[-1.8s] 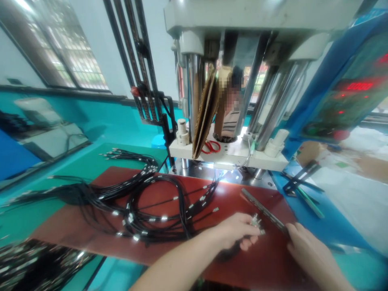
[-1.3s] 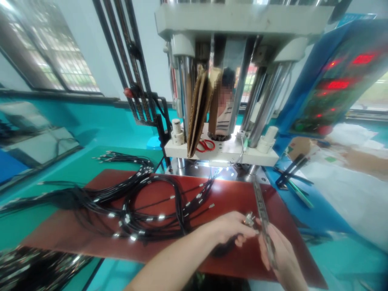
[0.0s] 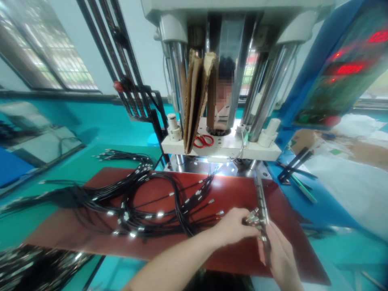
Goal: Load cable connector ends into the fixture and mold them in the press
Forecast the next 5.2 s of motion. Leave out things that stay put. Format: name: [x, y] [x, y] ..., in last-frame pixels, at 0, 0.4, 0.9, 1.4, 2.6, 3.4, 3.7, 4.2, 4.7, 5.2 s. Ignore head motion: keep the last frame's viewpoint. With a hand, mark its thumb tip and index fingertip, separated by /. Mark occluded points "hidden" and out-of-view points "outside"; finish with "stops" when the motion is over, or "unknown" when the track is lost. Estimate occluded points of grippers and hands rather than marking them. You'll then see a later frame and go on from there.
long metal fixture bar: [263, 217] [262, 216] [263, 217] [265, 216] [259, 213] [260, 213] [253, 208] [259, 217] [253, 213] [256, 215]
black cable bundle with bare metal connectors: [244, 221] [244, 221] [244, 220] [245, 221] [246, 220] [243, 217] [240, 217] [235, 221] [234, 221] [231, 220]
left hand: [259, 233]/[253, 227] [255, 224]/[253, 225] [257, 228]/[251, 229] [256, 229]/[252, 225] [260, 232]/[259, 232] [254, 221]/[252, 226] [253, 218]/[250, 222] [253, 216]/[248, 217] [251, 218]/[248, 221] [247, 207]/[242, 211]
right hand: [266, 221]/[259, 221] [265, 222]/[259, 219] [267, 223]/[260, 219] [263, 225]/[260, 222] [264, 221]/[257, 217] [264, 223]/[262, 212] [258, 222]/[256, 211] [264, 224]/[261, 213] [258, 224]/[256, 213] [263, 224]/[259, 213]

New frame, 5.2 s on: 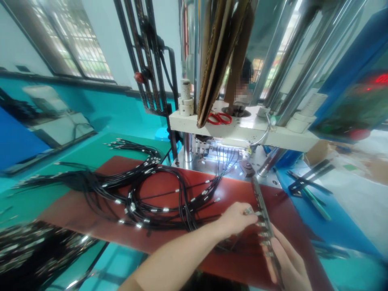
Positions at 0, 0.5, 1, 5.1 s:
black cable bundle with molded ends: [214, 184] [214, 184] [214, 184] [221, 165]
left hand: [256, 215]/[250, 219] [254, 212]/[249, 216] [248, 206]/[245, 207] [229, 177]/[225, 172]

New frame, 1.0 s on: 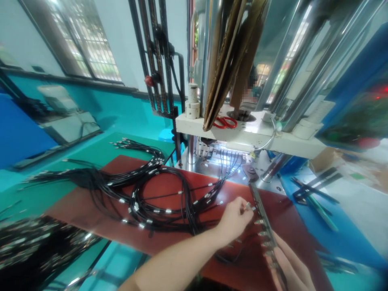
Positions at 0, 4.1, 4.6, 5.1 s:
long metal fixture bar: [230, 154] hidden [237, 166] [290, 202]
black cable bundle with molded ends: [217, 187] [227, 172] [248, 199] hidden
left hand: [251, 212]/[248, 213] [232, 181]/[229, 176] [254, 189]/[266, 201] unknown

